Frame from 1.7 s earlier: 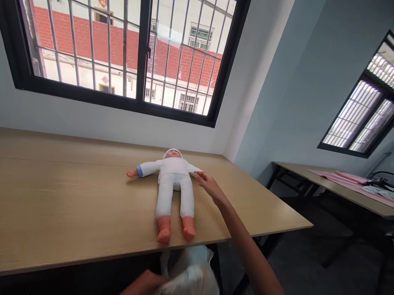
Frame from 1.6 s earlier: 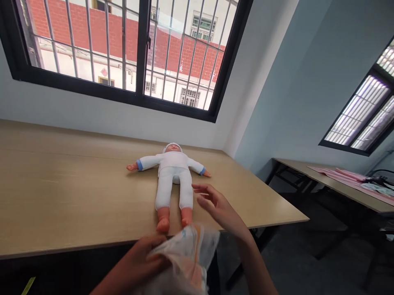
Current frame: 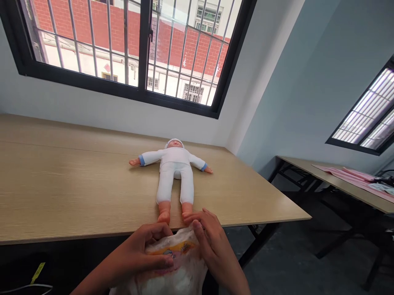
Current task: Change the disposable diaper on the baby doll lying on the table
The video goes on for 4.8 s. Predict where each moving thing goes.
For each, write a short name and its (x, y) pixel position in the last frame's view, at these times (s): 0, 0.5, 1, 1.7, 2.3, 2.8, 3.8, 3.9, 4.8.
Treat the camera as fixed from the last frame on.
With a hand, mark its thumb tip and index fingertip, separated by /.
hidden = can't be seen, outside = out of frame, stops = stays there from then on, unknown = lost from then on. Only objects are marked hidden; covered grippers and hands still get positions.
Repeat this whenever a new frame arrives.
baby doll in white outfit: (176, 162) (176, 162) (174, 161) (168, 152) (177, 150) (178, 152) (180, 156) (179, 157) (176, 160)
white disposable diaper: (172, 266) (181, 248) (180, 240) (248, 161) (205, 187) (179, 184) (196, 192) (198, 193) (175, 186)
left hand: (177, 260)/(168, 251) (158, 205)/(156, 197) (169, 194)/(171, 210) (160, 149)/(178, 156) (169, 105)/(186, 111) (175, 107)/(192, 113) (177, 148)/(192, 157) (177, 163)/(193, 172) (167, 191)/(186, 195)
right hand: (192, 228)/(183, 226) (190, 240)/(189, 233) (188, 237)/(182, 222) (253, 162)/(252, 164) (202, 209)/(193, 194) (176, 211)/(168, 194) (171, 205)/(167, 191) (170, 203)/(168, 191) unknown

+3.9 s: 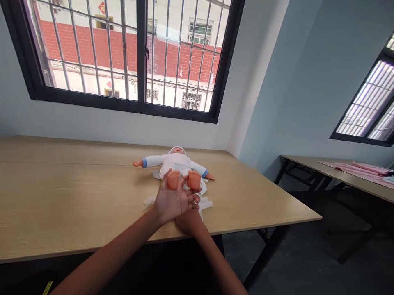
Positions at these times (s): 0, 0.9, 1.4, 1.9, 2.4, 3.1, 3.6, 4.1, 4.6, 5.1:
white disposable diaper: (201, 199) (176, 193) (176, 193) (175, 199) (180, 202) (183, 194) (185, 166) (182, 168) stops
left hand: (177, 170)/(193, 178) (169, 199)/(188, 202) (162, 218)/(174, 223) (173, 194)/(172, 194) (157, 191)/(167, 194) (168, 189)/(172, 192) (174, 165)/(172, 169) (164, 161)/(168, 169) (171, 164)/(169, 167) (171, 163)/(171, 161)

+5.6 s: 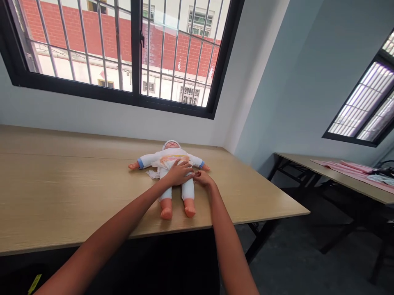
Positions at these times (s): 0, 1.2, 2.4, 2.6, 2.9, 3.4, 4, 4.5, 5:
left hand: (193, 175)/(194, 175) (190, 177)/(195, 177) (167, 246)/(167, 246) unknown
right hand: (190, 178)/(193, 178) (196, 163)/(200, 165) (208, 158)/(199, 161) (209, 161)/(200, 164) (207, 162)/(199, 165) stops

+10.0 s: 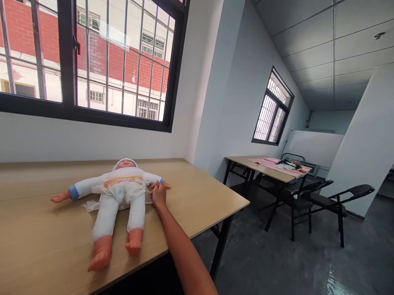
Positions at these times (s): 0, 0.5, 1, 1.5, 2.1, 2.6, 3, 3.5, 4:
right hand: (158, 181)/(151, 189) (157, 182)/(151, 190) (157, 182)/(152, 190) (158, 182)/(153, 190) (157, 181)/(153, 189) (84, 212)/(91, 200) (88, 199)/(98, 191) (101, 189)/(103, 185) (107, 188)/(106, 186)

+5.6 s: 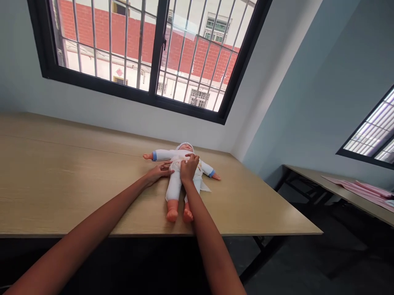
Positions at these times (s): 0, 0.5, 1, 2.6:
right hand: (187, 163)/(185, 156) (207, 181)/(207, 176) (208, 177)/(207, 176) (197, 179)/(193, 172)

